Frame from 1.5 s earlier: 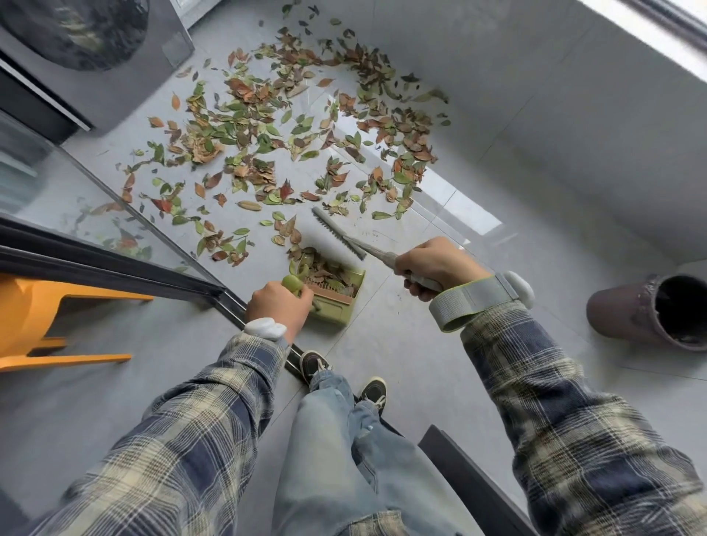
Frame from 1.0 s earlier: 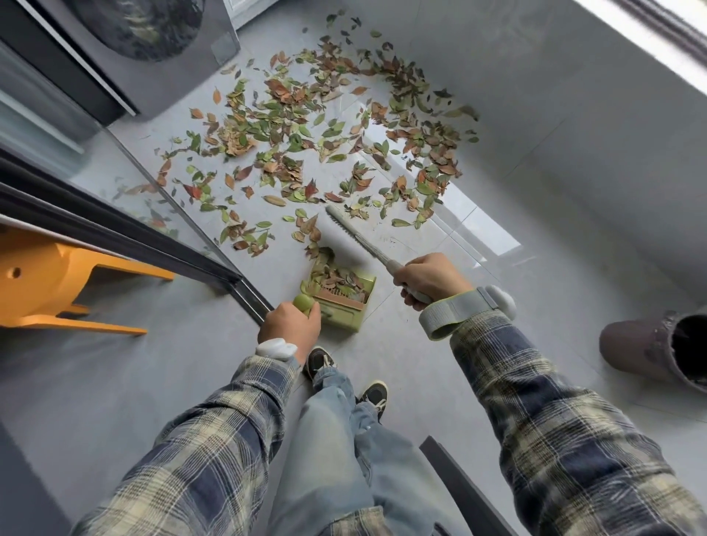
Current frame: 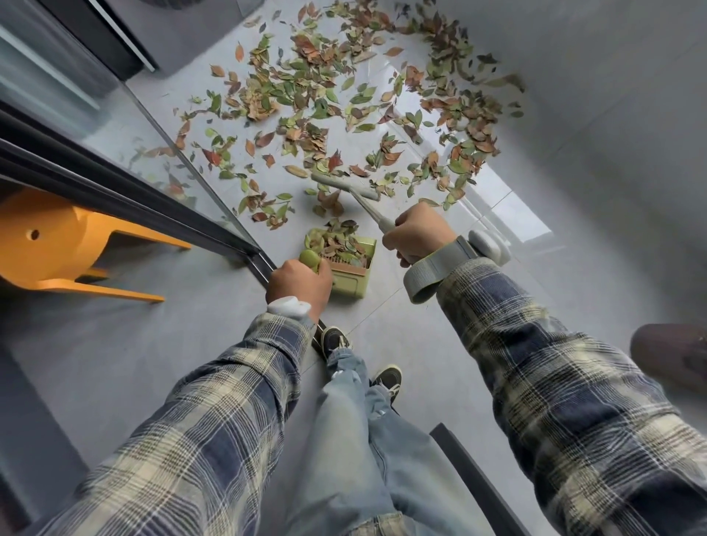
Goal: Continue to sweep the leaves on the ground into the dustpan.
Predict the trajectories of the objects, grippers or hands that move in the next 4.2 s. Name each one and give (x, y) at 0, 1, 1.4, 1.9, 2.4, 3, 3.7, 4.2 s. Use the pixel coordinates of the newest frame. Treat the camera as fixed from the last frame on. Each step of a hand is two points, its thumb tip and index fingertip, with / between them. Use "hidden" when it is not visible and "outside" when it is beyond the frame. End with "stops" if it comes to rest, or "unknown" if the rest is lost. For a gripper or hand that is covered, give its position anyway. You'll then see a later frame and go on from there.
grey broom: (362, 200) (357, 182) (359, 221) (369, 202) (354, 219) (371, 253) (486, 160) (442, 64)
green long-handled dustpan: (340, 265) (343, 263) (344, 262) (348, 262) (341, 266) (345, 269) (385, 230) (364, 177)
bunch of green and brown leaves: (338, 244) (341, 241) (346, 243) (350, 241) (344, 244) (346, 260) (391, 216) (372, 167)
left hand: (321, 259)/(307, 280) (316, 252)/(305, 272) (315, 250)/(303, 272) (318, 252)/(307, 273) (316, 264)/(303, 287) (309, 264)/(301, 289) (344, 217)/(325, 242) (335, 159)/(312, 177)
right hand: (398, 240)/(398, 238) (382, 230)/(382, 235) (404, 245)/(408, 248) (414, 232)/(414, 233) (370, 273)/(374, 271) (415, 275)/(429, 275) (549, 217)/(553, 227) (455, 141)/(459, 151)

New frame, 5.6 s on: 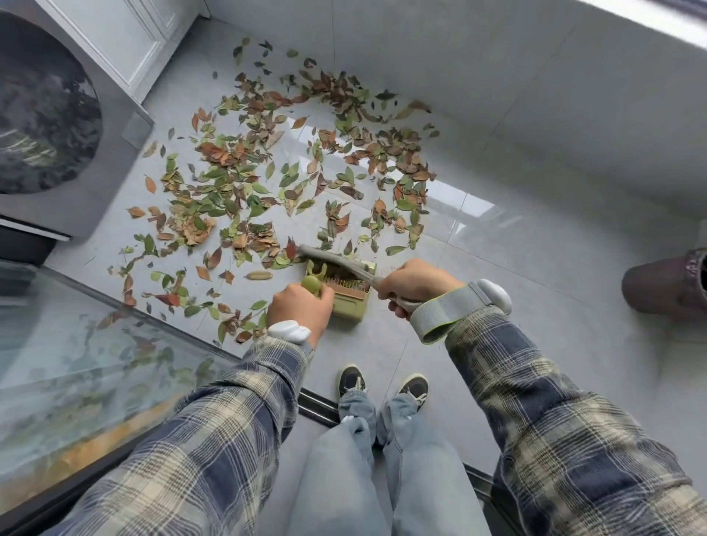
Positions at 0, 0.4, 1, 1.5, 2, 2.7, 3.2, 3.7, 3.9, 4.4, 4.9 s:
grey broom: (351, 266) (359, 239) (362, 207) (350, 254) (372, 200) (356, 242) (382, 203) (375, 243) (357, 225) (338, 242) (371, 250)
bunch of green and brown leaves: (345, 280) (348, 275) (345, 272) (345, 270) (341, 270) (342, 261) (342, 265) (344, 264) (343, 267) (338, 265) (349, 270)
right hand: (384, 294)/(388, 298) (405, 265)/(407, 269) (386, 261)/(385, 260) (397, 258)/(401, 264) (388, 249)/(391, 247) (395, 269)/(396, 269) (409, 255)/(409, 254) (406, 270)/(406, 269) (395, 257)/(396, 258) (374, 288)/(373, 280) (424, 256)/(423, 259)

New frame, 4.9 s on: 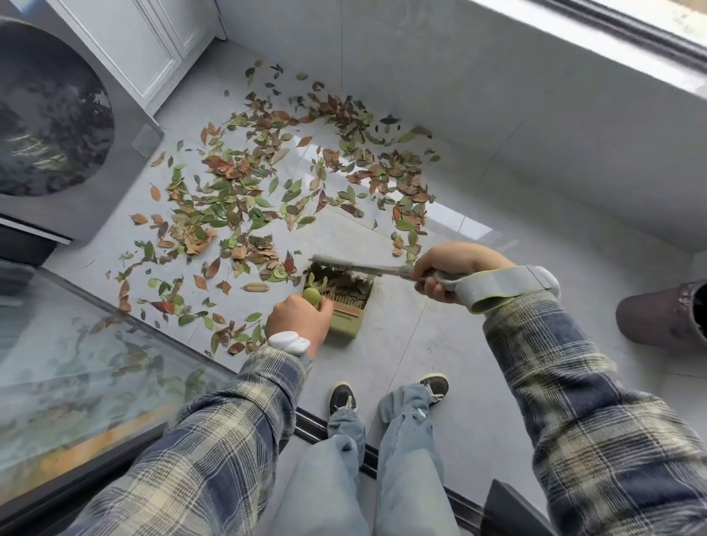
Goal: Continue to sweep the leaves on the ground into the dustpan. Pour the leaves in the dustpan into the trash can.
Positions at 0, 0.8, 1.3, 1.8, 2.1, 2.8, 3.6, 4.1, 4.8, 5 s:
grey broom: (365, 269) (343, 279) (387, 260) (458, 237) (575, 253) outside outside outside outside outside
green long-handled dustpan: (341, 305) (336, 309) (348, 332) (386, 328) (463, 325) outside outside outside outside outside
bunch of green and brown leaves: (342, 286) (338, 295) (350, 309) (396, 302) (482, 301) outside outside outside outside outside
left hand: (322, 296)/(308, 317) (318, 297)/(303, 319) (322, 302)/(304, 330) (350, 287)/(338, 308) (432, 260)/(404, 284) outside outside outside outside outside
right hand: (416, 276)/(415, 279) (383, 303)/(385, 301) (432, 295)/(434, 291) (499, 284)/(512, 290) (587, 319)/(597, 318) outside outside outside outside outside

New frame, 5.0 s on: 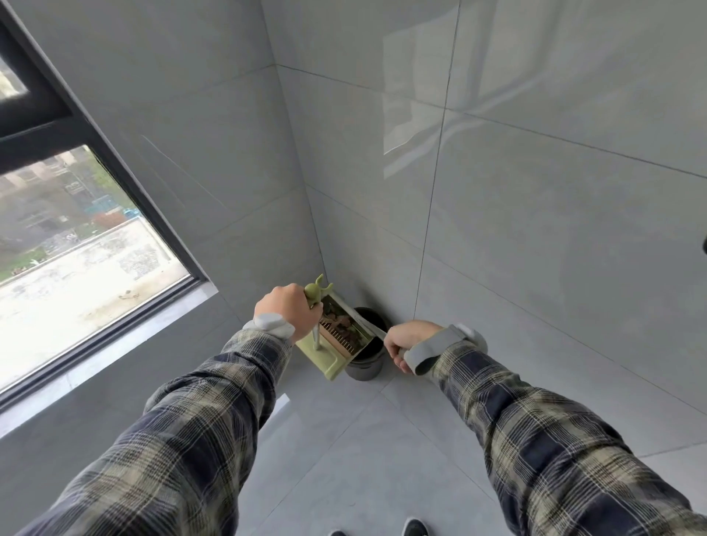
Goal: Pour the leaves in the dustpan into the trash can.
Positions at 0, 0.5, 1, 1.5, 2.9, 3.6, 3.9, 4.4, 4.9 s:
grey broom: (362, 323) (385, 328) (402, 335) (404, 340) (411, 346) (427, 346) (428, 348) (421, 338) (381, 326)
green long-handled dustpan: (331, 339) (344, 340) (351, 336) (339, 324) (347, 321) (359, 320) (362, 316) (355, 317) (307, 355)
bunch of green and brown leaves: (340, 326) (353, 328) (359, 333) (355, 326) (367, 352) (374, 357) stops
left hand: (316, 300)/(298, 315) (338, 306)/(319, 317) (348, 328)/(331, 335) (350, 347)/(334, 353) (350, 344)/(336, 345) (354, 331)/(340, 334) (356, 329)/(345, 332) (362, 322)/(347, 320) (292, 297)/(271, 308)
right hand: (390, 349)/(393, 347) (419, 359)/(424, 353) (441, 368)/(445, 362) (450, 379)/(457, 382) (461, 388)/(462, 382) (487, 384)/(488, 384) (483, 382)/(490, 385) (473, 379)/(480, 379) (431, 360)/(434, 364)

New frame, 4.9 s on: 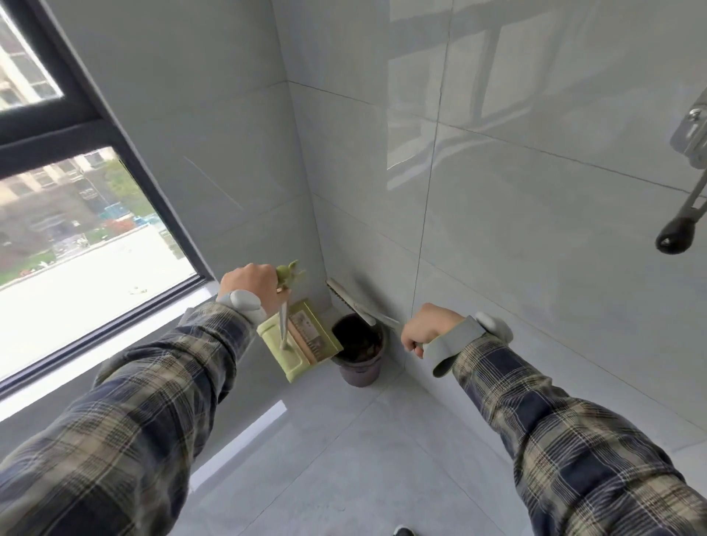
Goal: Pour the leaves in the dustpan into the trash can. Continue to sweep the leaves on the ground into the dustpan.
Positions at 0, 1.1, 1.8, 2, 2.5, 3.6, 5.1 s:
grey broom: (367, 311) outside outside outside outside outside outside
green long-handled dustpan: (298, 339) outside outside outside outside outside outside
left hand: (287, 285)/(267, 294) outside outside outside outside outside outside
right hand: (412, 343)/(413, 345) (118, 532)/(114, 531) outside outside outside outside outside

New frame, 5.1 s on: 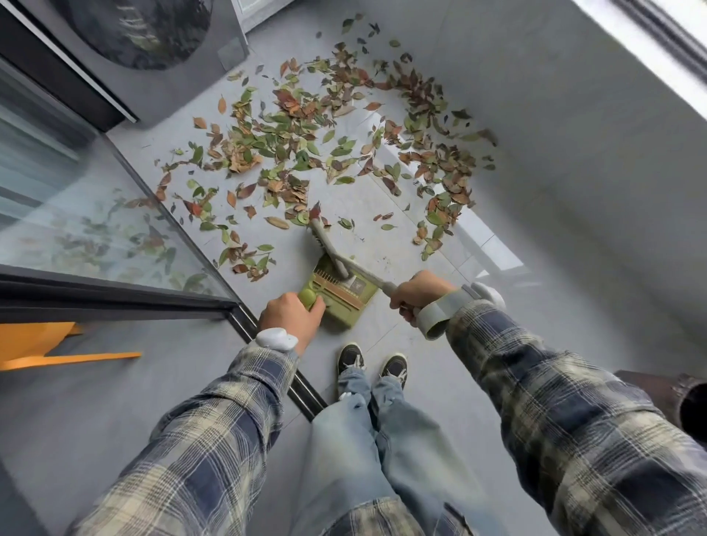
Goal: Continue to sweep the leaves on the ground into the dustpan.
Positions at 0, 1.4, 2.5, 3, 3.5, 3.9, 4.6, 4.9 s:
grey broom: (351, 264) (377, 217) (400, 219) (489, 211) (536, 204) (540, 183) (520, 219) (528, 202)
green long-handled dustpan: (339, 293) (354, 266) (361, 265) (422, 255) (478, 251) (494, 242) (489, 240) (489, 240)
left hand: (319, 296)/(302, 314) (331, 256)/(315, 276) (338, 262)/(321, 283) (407, 251)/(386, 266) (463, 242)/(438, 258) (470, 231)/(451, 249) (472, 225)/(451, 243) (470, 225)/(452, 244)
right hand: (396, 307)/(402, 310) (424, 259)/(426, 258) (440, 287)/(439, 290) (508, 298)/(508, 296) (554, 279)/(548, 281) (571, 236)/(565, 240) (561, 253)/(559, 256) (568, 240)/(570, 245)

